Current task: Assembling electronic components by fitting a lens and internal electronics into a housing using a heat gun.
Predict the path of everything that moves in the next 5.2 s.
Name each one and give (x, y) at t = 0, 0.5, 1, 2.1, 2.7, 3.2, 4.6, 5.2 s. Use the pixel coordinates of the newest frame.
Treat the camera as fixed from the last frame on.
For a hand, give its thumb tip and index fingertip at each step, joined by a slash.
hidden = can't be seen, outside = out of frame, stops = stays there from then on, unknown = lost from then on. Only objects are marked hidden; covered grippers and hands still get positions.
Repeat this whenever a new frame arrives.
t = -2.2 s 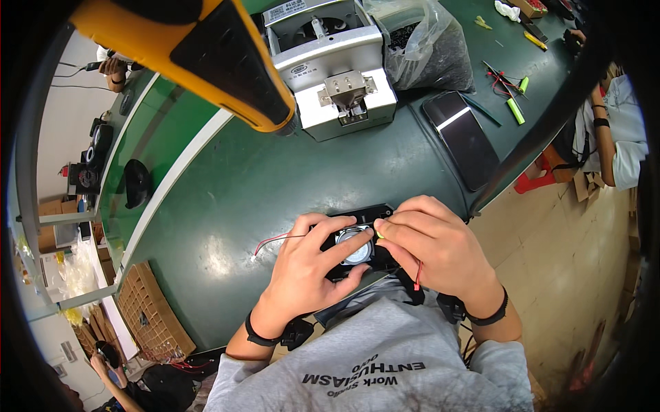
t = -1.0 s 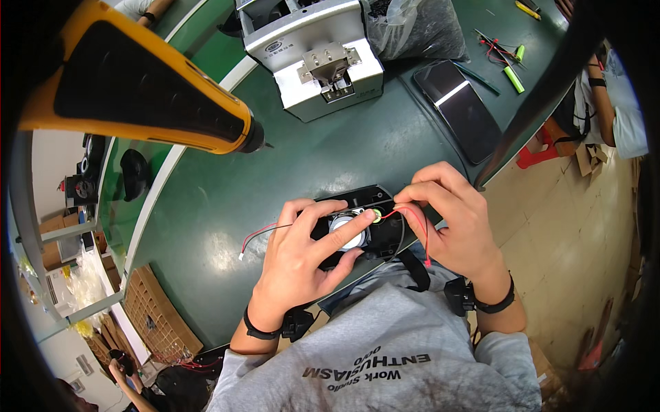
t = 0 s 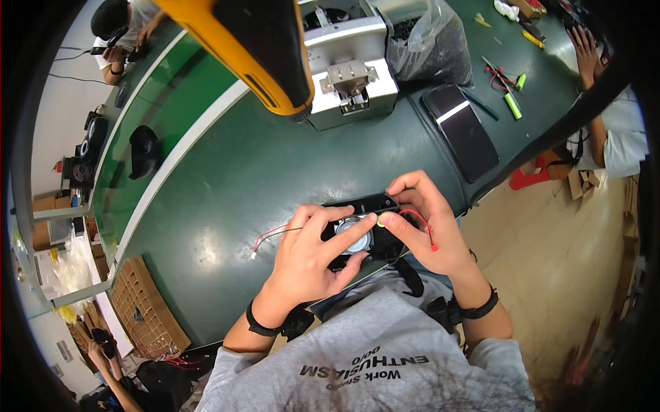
black housing half with speaker: (361, 231) (346, 242) (346, 242) (353, 250) (356, 252) (352, 233) (361, 238) (341, 237)
green battery with red wire: (381, 221) (348, 276) (342, 285) (369, 260) (383, 240) (375, 219) (402, 239) (377, 224)
plain black housing half: hidden (107, 165) (107, 165) (107, 165) (107, 165) (107, 165) (107, 165) (142, 154)
left hand: (356, 252)/(374, 219) (325, 241)/(312, 203) (278, 256)/(291, 219) (351, 266)/(356, 214) (337, 268)/(340, 221) (360, 246)/(342, 197) (220, 115)/(181, 112) (190, 167)/(158, 155)
right hand: (385, 216)/(392, 194) (428, 183)/(407, 206) (392, 230)/(398, 231) (363, 197)/(363, 193) (349, 204)/(352, 191) (389, 206)/(403, 151) (387, 238)/(395, 174) (427, 227)/(434, 189)

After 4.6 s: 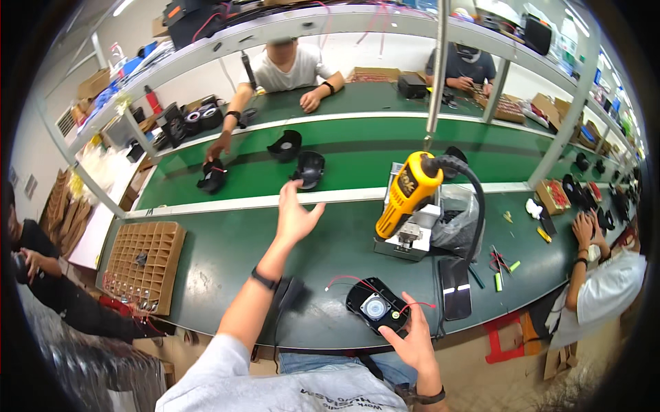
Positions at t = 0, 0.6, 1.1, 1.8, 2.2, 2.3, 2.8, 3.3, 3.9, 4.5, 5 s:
black housing half with speaker: (376, 306) (370, 297) (370, 297) (348, 288) (340, 281) (346, 284) (345, 288) (337, 287) (335, 287) (336, 287) (337, 296)
green battery with red wire: (396, 314) (389, 299) (389, 299) (367, 283) (359, 273) (366, 279) (366, 281) (356, 279) (355, 280) (357, 281) hidden
plain black housing half: (308, 170) (292, 195) (357, 328) (408, 330) (388, 297) (388, 296) (379, 296) stops
left hand: (321, 203)/(300, 182) (289, 219)/(277, 196) (329, 349)/(357, 315) (328, 287)/(326, 278) (342, 314)/(339, 303) (345, 315)/(346, 299) (347, 318)/(352, 278) (339, 315)/(340, 278) (337, 313)/(337, 276) (335, 313)/(337, 276) (342, 320)/(345, 283)
right hand: (379, 330)/(402, 296) (407, 331)/(421, 312) (366, 347)/(381, 304) (414, 351)/(431, 323) (389, 315)/(411, 293) (388, 314)/(411, 292) (390, 284)/(392, 274) (372, 287)/(372, 279) (368, 290)/(370, 285) (358, 309)/(355, 299) (361, 284)/(358, 277)

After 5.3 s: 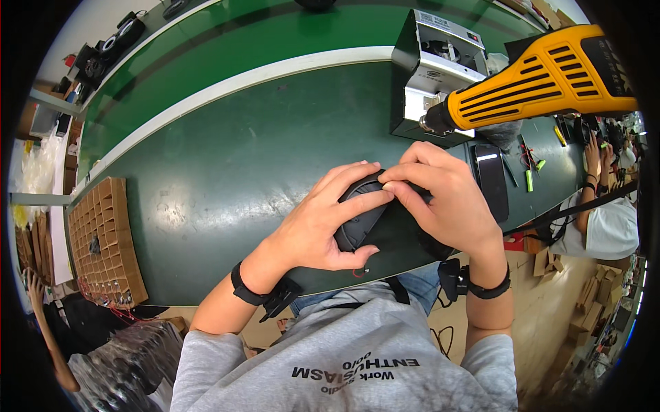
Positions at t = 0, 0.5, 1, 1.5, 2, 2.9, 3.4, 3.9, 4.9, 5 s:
green battery with red wire: hidden hidden hidden hidden hidden (387, 199) (381, 187) (382, 185) hidden hidden
left hand: (367, 249)/(387, 193) (361, 242)/(383, 193) (361, 243)/(381, 192) (366, 193)/(378, 174) (359, 195)/(368, 186) (358, 211)/(371, 199) (357, 222)/(370, 191) (366, 239)/(373, 189) (365, 246)/(378, 194) (365, 244)/(376, 196)
right hand: (397, 189)/(394, 179) (384, 184)/(382, 180) (389, 220)/(394, 199) (383, 210)/(388, 196) (375, 215)/(385, 202) (361, 229)/(382, 208) (364, 241)/(382, 191) (379, 256)/(383, 222) (385, 239)/(386, 232) (379, 235)/(378, 226)

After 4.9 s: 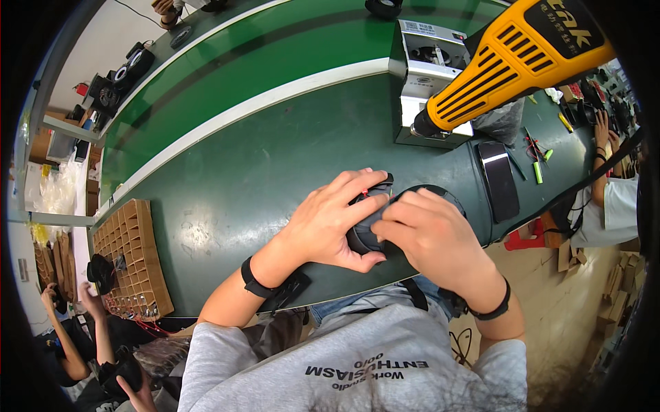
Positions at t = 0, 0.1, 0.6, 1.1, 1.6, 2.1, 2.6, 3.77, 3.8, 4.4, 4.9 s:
black housing half with speaker: (368, 222) (363, 223) (372, 222) (373, 221) (373, 220) (375, 220) (377, 221) (354, 216) (355, 214) (363, 245) (367, 232)
plain black housing half: (438, 200) (438, 200) (432, 220) (424, 217) (409, 219) (408, 219) (410, 219) (396, 215) (397, 214) (417, 227) (421, 224)
left hand: (376, 251)/(384, 200) (376, 248)/(382, 202) (366, 222)/(378, 205) unknown
right hand: (393, 242)/(393, 235) (386, 238)/(384, 230) (442, 241)/(419, 213) (425, 269)/(435, 196) (397, 269)/(412, 204) (397, 270)/(410, 203) (398, 272)/(406, 204) (374, 273)/(414, 174) (374, 273)/(412, 174) (408, 312)/(439, 182) (419, 277)/(431, 169)

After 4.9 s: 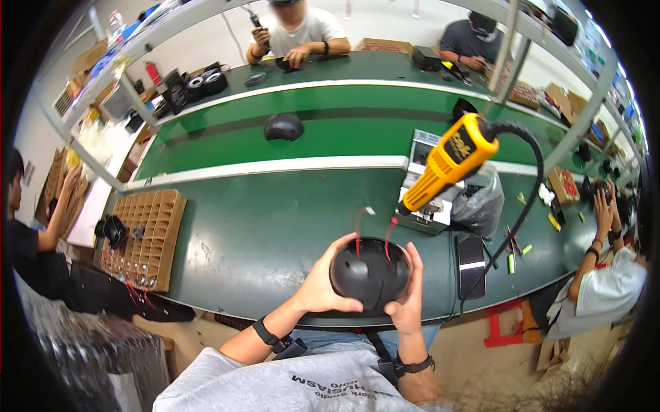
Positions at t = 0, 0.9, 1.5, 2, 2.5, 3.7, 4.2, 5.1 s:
black housing half with speaker: (352, 275) (338, 240) (325, 244) (315, 273) (347, 274) (280, 141) (305, 123) (351, 81)
plain black housing half: (391, 276) (376, 239) (366, 244) (359, 274) (388, 275) (306, 138) (340, 132) (370, 91)
left hand: (363, 307)/(356, 235) (321, 224)/(350, 224) (302, 218)/(352, 230) (299, 296)/(329, 228) (348, 328)/(354, 223) (307, 153)/(276, 137) (342, 166)/(298, 109) (363, 107)/(351, 66)
right hand: (380, 312)/(412, 244) (400, 248)/(391, 223) (383, 256)/(390, 225) (349, 318)/(386, 235) (374, 331)/(401, 235) (362, 277)/(374, 250) (358, 278)/(367, 254) (349, 271)/(354, 251)

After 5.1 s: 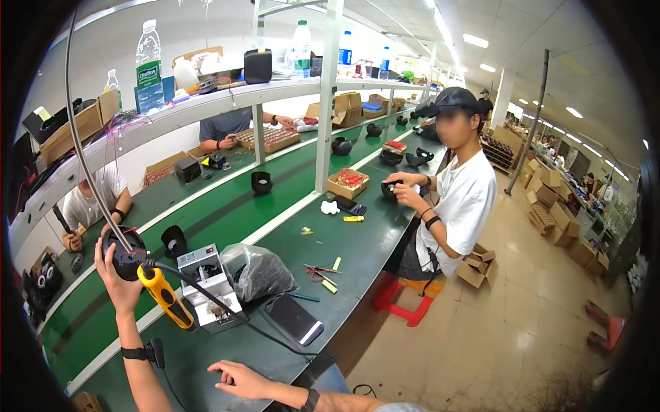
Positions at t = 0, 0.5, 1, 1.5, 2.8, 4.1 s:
black housing half with speaker: (118, 254) (121, 255) (124, 255) (104, 290) (111, 302) (111, 302)
plain black housing half: (135, 250) (137, 249) (140, 248) (113, 281) (121, 293) (121, 293)
left hand: (138, 265)/(112, 243) (143, 264)/(117, 243) (150, 266)/(120, 244) (128, 284)/(101, 287) (169, 329)/(167, 333) (177, 327)/(175, 329)
right hand: (220, 385)/(211, 369) (220, 385)/(212, 370) (223, 386)/(214, 371) (229, 382)/(220, 369) (282, 402)/(287, 398) (221, 381)/(223, 380)

